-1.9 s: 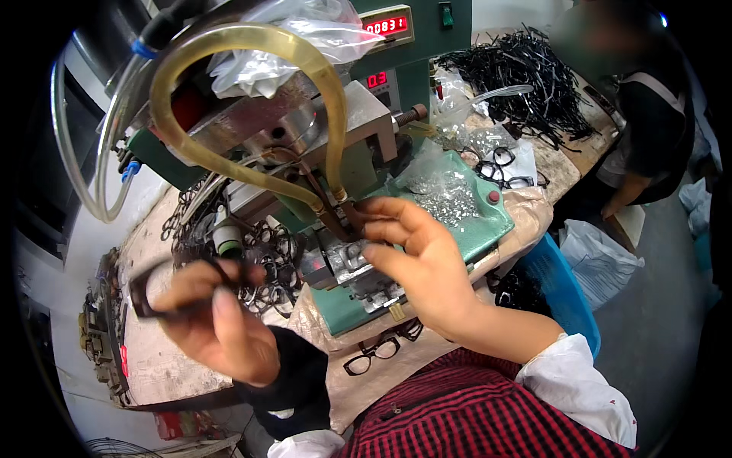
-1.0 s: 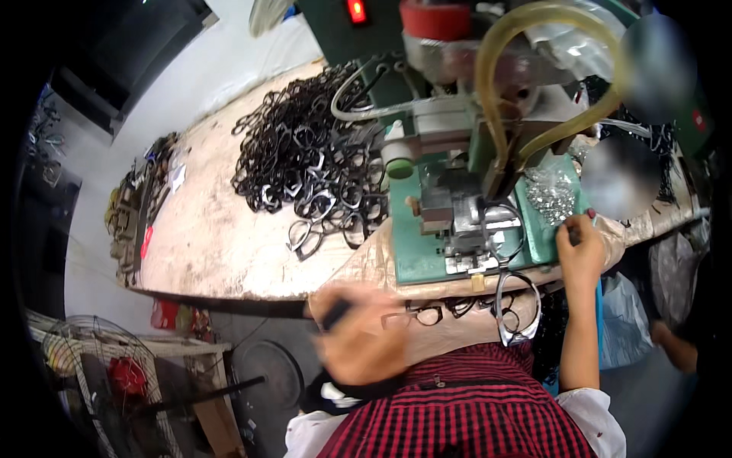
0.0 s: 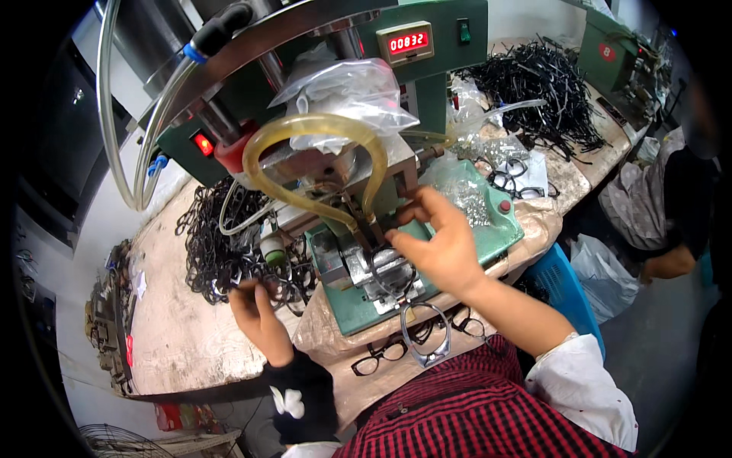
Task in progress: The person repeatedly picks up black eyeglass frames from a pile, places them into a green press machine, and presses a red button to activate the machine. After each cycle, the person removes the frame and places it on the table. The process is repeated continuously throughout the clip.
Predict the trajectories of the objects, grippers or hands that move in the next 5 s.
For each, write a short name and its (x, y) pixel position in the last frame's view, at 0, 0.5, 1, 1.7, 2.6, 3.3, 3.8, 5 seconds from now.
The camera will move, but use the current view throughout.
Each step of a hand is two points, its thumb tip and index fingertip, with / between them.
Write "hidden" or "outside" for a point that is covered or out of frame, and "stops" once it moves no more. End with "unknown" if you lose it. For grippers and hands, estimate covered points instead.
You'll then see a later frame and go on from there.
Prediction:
black eyeglass frame: (265, 291) (241, 284) (409, 298) (406, 303) (406, 303) hidden hidden hidden
black eyeglass frame: hidden hidden hidden hidden (273, 291) (374, 316) (408, 300) (407, 304)
left hand: (258, 287)/(254, 282) (267, 291)/(247, 276) (404, 312)/(410, 310) (250, 352)/(241, 346) (268, 290)/(263, 286) (375, 325)/(372, 324) (399, 316)/(408, 309) (246, 293)/(241, 289)
right hand: (395, 234)/(399, 192) (389, 261)/(390, 207) (496, 209)/(489, 197) (485, 228)/(483, 219) (396, 239)/(398, 207) (429, 249)/(419, 216) (487, 233)/(485, 223) (458, 238)/(454, 228)

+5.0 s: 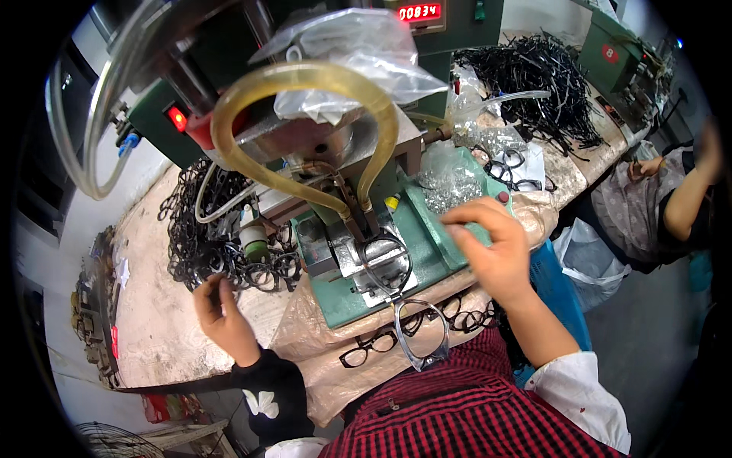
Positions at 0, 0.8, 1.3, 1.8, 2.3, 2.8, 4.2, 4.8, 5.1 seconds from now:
black eyeglass frame: (238, 278) (238, 306) (236, 244) (403, 293) (405, 297) (408, 292) hidden hidden hidden
black eyeglass frame: hidden hidden hidden hidden hidden (257, 268) (220, 310) (381, 304) (402, 295)
left hand: (226, 283)/(221, 279) (259, 300)/(236, 285) (235, 265)/(218, 250) (395, 311)/(404, 309) (392, 328)/(401, 324) (260, 262)/(249, 276) (224, 310)/(202, 286) (364, 310)/(362, 311) (389, 309)/(393, 313)
right hand: (455, 228)/(451, 217) (377, 228)/(386, 187) (371, 234)/(378, 193) (479, 214)/(472, 203) (471, 230)/(475, 226) (466, 213)/(467, 207) (367, 235)/(375, 188) (457, 234)/(429, 211) (492, 206)/(478, 194)

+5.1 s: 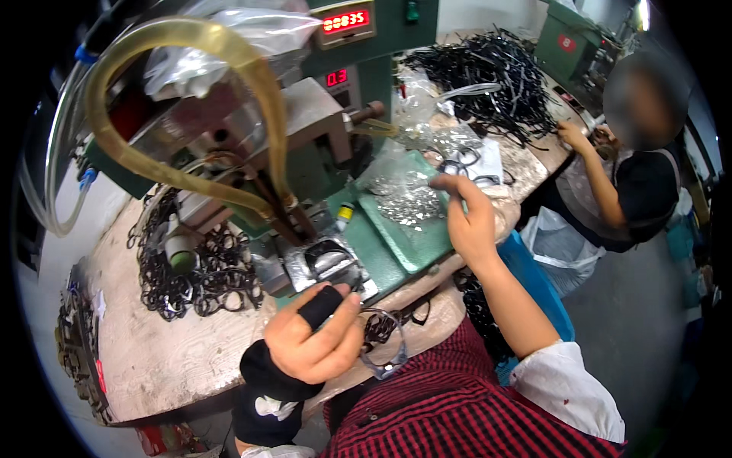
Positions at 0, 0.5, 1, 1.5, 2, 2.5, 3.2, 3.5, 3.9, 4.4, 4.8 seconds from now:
black eyeglass frame: hidden hidden (217, 307) (201, 291) (160, 291) (359, 303) (356, 308) (356, 308) (356, 308) (356, 308) hidden
black eyeglass frame: hidden hidden hidden hidden hidden hidden hidden hidden (196, 288) (189, 331) (308, 320)
left hand: (349, 319)/(352, 322) (357, 351)/(351, 337) (227, 315)/(223, 307) (196, 297)/(195, 291) (168, 312)/(153, 293) (349, 318)/(357, 320) (218, 377)/(205, 372) (227, 299)/(226, 288) (205, 287)/(197, 280) (190, 321)/(170, 319) (306, 336)/(299, 331)
right hand: (447, 206)/(432, 196) (426, 225)/(431, 222) (410, 219)/(407, 211) (382, 238)/(374, 219) (324, 246)/(323, 201) (432, 188)/(434, 154) (436, 224)/(437, 220) (418, 222)/(416, 213) (411, 250)/(405, 235) (329, 239)/(334, 196) (386, 251)/(379, 211)

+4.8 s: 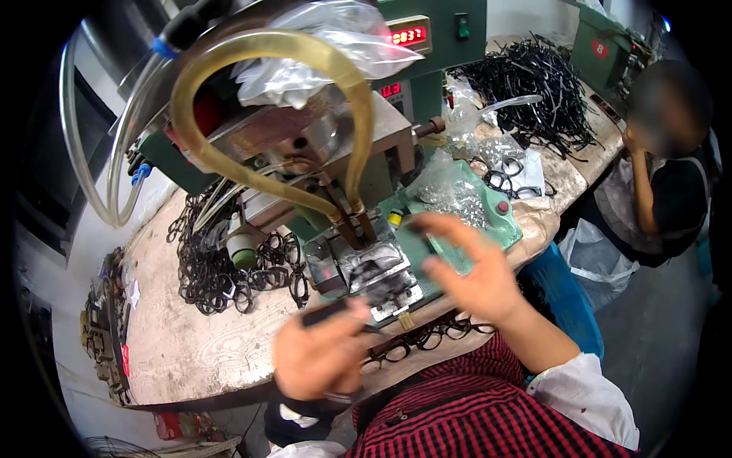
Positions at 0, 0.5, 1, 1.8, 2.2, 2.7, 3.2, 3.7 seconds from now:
black eyeglass frame: (360, 321) (411, 307) (405, 310) (405, 310) (405, 310) hidden hidden hidden
black eyeglass frame: hidden hidden hidden hidden (223, 305) (353, 314) (402, 311) (380, 309)
left hand: (355, 336)/(349, 331) (403, 323)/(407, 322) (374, 364)/(364, 350) (258, 280)/(256, 272) (214, 314)/(215, 303) (352, 340)/(332, 336) (415, 338)/(398, 329) (258, 294)/(251, 281)
right hand: (434, 257)/(429, 219) (484, 231)/(483, 221) (466, 235)/(470, 231) (477, 237)/(475, 229) (386, 242)/(385, 208) (408, 282)/(395, 215) (480, 239)/(481, 229) (470, 233)/(471, 228)

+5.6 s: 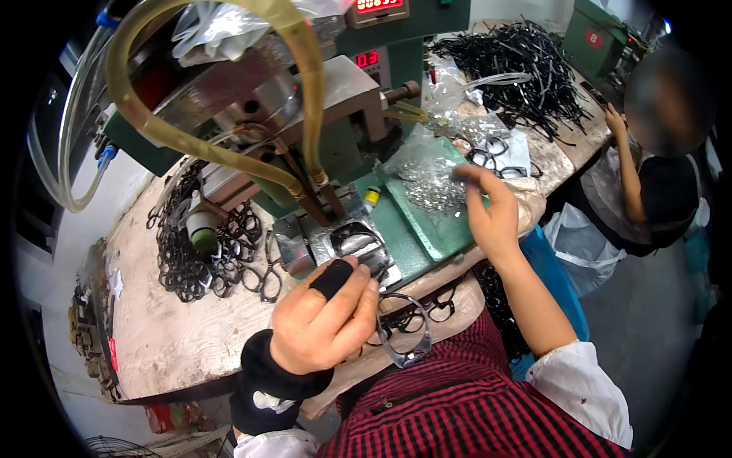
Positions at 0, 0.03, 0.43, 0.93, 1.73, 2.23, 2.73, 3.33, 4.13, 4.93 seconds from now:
black eyeglass frame: hidden hidden hidden hidden (242, 285) (168, 267) (377, 291) (376, 292) (376, 292) hidden
black eyeglass frame: hidden hidden hidden hidden hidden hidden hidden hidden (235, 308) (201, 254)
left hand: (356, 289)/(367, 287) (357, 291)/(368, 288) (368, 304)/(371, 292) (229, 273)/(229, 267) (220, 276)/(232, 275) (202, 281)/(189, 251) (362, 276)/(391, 278) (225, 317)/(234, 311) (223, 304)/(226, 303) (194, 287)/(164, 262)
right hand: (471, 186)/(460, 173) (470, 189)/(461, 176) (462, 214)/(464, 207) (447, 197)/(446, 189) (363, 219)/(366, 185) (348, 243)/(351, 187) (472, 179)/(472, 162) (462, 214)/(465, 209) (463, 210)/(464, 204) (343, 229)/(349, 186)

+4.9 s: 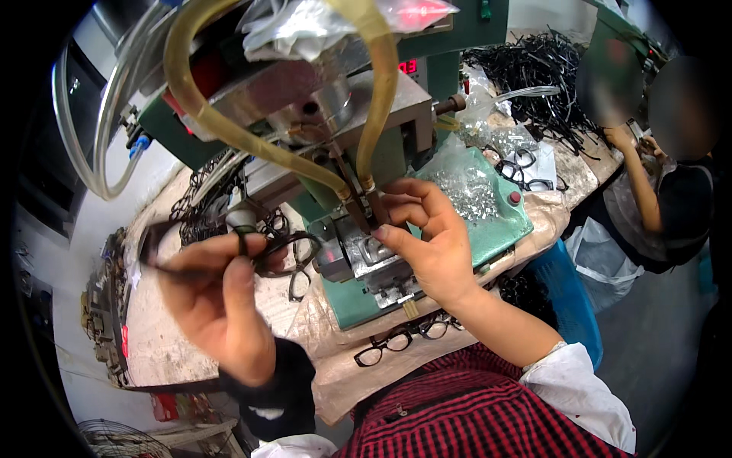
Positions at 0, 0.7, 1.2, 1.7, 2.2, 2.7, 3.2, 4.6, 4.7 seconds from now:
black eyeglass frame: (238, 250) (295, 310) (409, 308) (417, 296) (413, 298) (413, 298) (413, 298) hidden hidden
black eyeglass frame: hidden hidden hidden hidden hidden (255, 259) (244, 278) (422, 292) (422, 292)
left hand: (228, 282)/(198, 255) (310, 347)/(284, 332) (401, 323)/(401, 325) (410, 305)/(416, 302) (251, 254)/(251, 248) (258, 280)/(264, 269) (250, 288)/(235, 277) (393, 349)/(397, 330) (315, 353)/(308, 336)
right hand: (380, 233)/(387, 190) (402, 242)/(390, 211) (474, 230)/(451, 208) (483, 231)/(484, 223) (479, 215)/(477, 206) (522, 239)/(520, 232) (396, 230)/(401, 188) (486, 218)/(491, 214) (494, 217)/(498, 212)

